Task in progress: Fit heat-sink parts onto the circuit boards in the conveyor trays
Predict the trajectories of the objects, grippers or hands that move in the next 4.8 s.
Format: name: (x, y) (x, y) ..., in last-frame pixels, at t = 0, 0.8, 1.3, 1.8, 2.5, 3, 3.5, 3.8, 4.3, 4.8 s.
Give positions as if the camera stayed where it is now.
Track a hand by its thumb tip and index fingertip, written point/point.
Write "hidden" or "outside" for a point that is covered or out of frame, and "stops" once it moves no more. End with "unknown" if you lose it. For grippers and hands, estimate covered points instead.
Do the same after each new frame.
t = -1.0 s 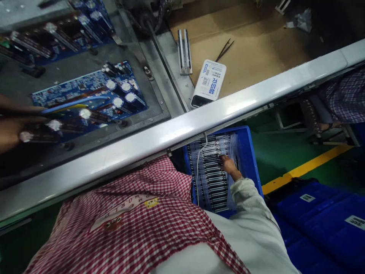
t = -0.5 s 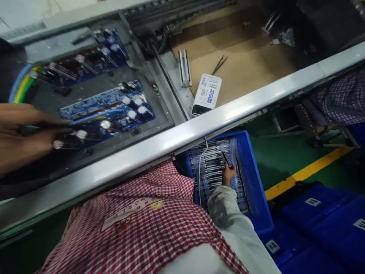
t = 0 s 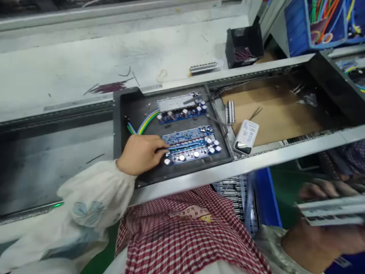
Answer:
aluminium heat-sink bar: (229, 181) (144, 151) (148, 149) (148, 147) (151, 145) (148, 147) (165, 147) stops
blue, yellow and green wire bundle: (131, 129) (112, 139) (117, 142) (115, 140) (117, 142) (117, 142) (110, 138) stops
left hand: (166, 149)/(168, 148) (130, 147)/(136, 150) (131, 146)/(138, 152) (129, 144)/(138, 152) (132, 146)/(137, 153) (129, 145)/(137, 153) (141, 154)/(160, 149) (141, 157)/(159, 149) (140, 155)/(158, 146) (139, 154)/(157, 146)

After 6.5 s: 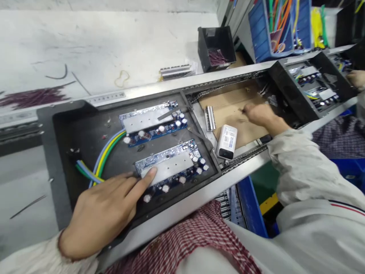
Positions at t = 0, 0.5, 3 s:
black tweezers: (244, 111) (244, 186) hidden
blue, yellow and green wire bundle: (88, 174) (82, 181) (81, 182)
left hand: (130, 189)/(156, 171) (132, 188)/(154, 174) (137, 191)/(157, 175)
right hand: (247, 108)/(249, 110) (220, 188)/(215, 179) unknown

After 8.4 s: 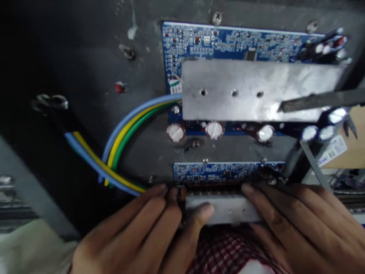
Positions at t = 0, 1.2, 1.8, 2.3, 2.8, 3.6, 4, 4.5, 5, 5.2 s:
aluminium heat-sink bar: (224, 209) (225, 205) (237, 206) (236, 202) (236, 201) (235, 207) (235, 201) (236, 205) (228, 208) (226, 206)
blue, yellow and green wire bundle: (100, 167) (67, 246) (75, 237) (73, 254) (74, 247) hidden (71, 237) (72, 230) (61, 241) (61, 243)
left hand: (181, 230)/(202, 211) (178, 211)/(214, 194) (173, 207)/(212, 192) (171, 214)/(215, 200) (172, 213)/(213, 196) (171, 219)/(215, 201) (172, 209)/(211, 192) (172, 205)/(212, 191) (179, 209)/(213, 195) (178, 211)/(213, 194)

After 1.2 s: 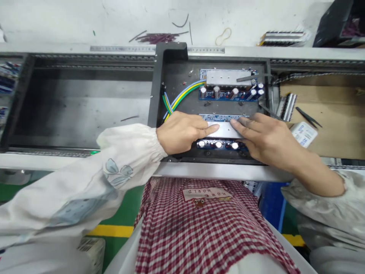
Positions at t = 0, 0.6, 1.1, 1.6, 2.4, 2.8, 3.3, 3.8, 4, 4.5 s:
right hand: (246, 135)/(232, 123) (275, 141)/(257, 142) (265, 141)/(253, 146) (267, 141)/(252, 144) (267, 141)/(250, 145) (266, 141)/(251, 145) (269, 142)/(252, 137) (239, 136)/(224, 123) stops

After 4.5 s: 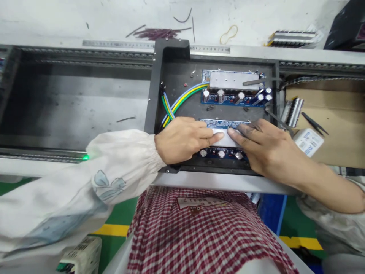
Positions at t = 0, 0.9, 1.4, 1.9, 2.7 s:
blue, yellow and green wire bundle: (168, 107) (170, 109) (170, 108) (170, 108) (175, 117)
left hand: (205, 140)/(222, 137) (207, 139)/(221, 138) (210, 140)/(220, 140) (207, 141)/(218, 137) (238, 148)/(240, 146)
right hand: (247, 146)/(229, 133) (239, 148)/(223, 134) (239, 148)/(220, 138) (270, 150)/(244, 140) (281, 116)/(246, 129)

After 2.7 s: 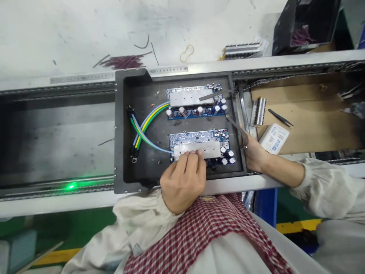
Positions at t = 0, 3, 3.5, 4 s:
dark metal clamp arm: (237, 126) (237, 126) (234, 127) (222, 142)
left hand: (199, 159)/(202, 156) (199, 158)/(200, 154) (199, 162)/(198, 158) (178, 157)/(193, 160)

